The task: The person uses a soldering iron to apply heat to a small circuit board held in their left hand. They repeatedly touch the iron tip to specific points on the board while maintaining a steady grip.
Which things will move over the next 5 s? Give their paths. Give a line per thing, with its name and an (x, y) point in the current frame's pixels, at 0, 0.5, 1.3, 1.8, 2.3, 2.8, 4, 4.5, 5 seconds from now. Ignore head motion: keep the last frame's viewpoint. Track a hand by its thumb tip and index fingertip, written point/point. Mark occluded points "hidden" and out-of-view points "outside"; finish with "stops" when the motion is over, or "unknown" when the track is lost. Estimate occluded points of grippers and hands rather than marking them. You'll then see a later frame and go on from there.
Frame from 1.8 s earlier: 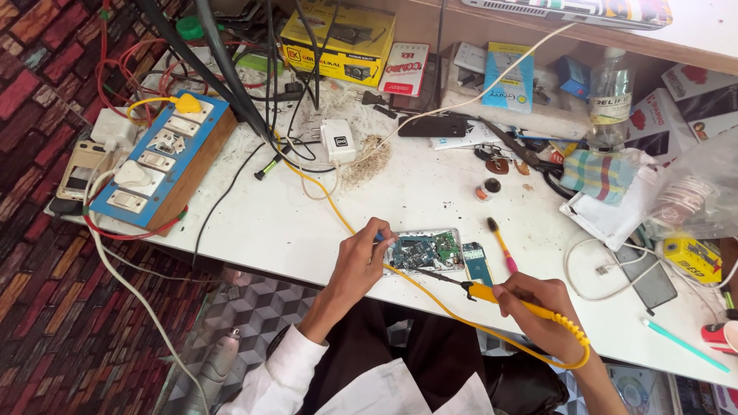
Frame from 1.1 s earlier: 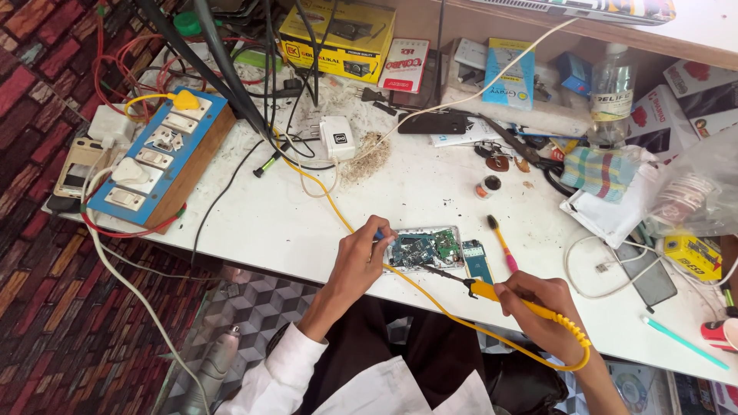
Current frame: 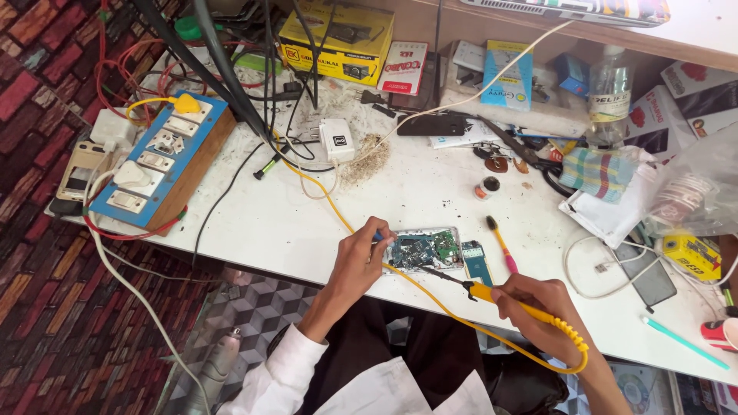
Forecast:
yellow soldering iron: (483, 293) (486, 288) (487, 288) (487, 294) (458, 334) (455, 330) (465, 324) (466, 326) (459, 328)
right hand: (495, 297)/(503, 310) (497, 299)/(500, 299) (500, 289)/(500, 299) (500, 301)/(501, 307) (463, 355)/(468, 347) (461, 344)/(466, 344) (472, 347)/(476, 337) (480, 335)/(475, 342) (468, 342)/(470, 337)

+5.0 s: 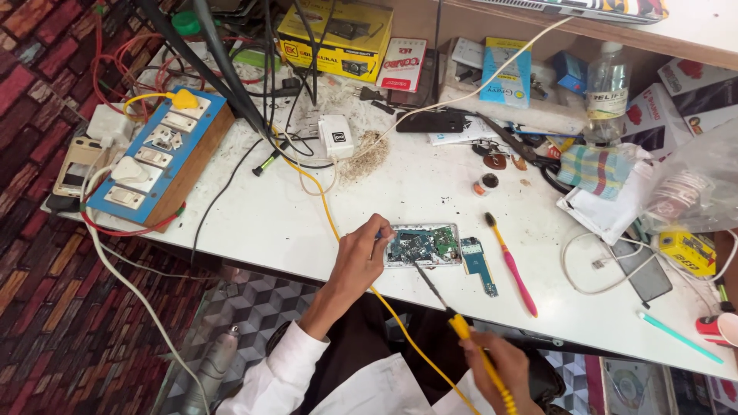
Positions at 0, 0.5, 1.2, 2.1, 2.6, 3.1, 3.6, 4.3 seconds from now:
right hand: (469, 341)/(470, 336) (484, 333)/(483, 332) (487, 327)/(485, 327) (468, 350)/(472, 335) (475, 338)/(478, 333) (478, 334)/(475, 343) (473, 341)/(475, 336) (480, 330)/(482, 332)

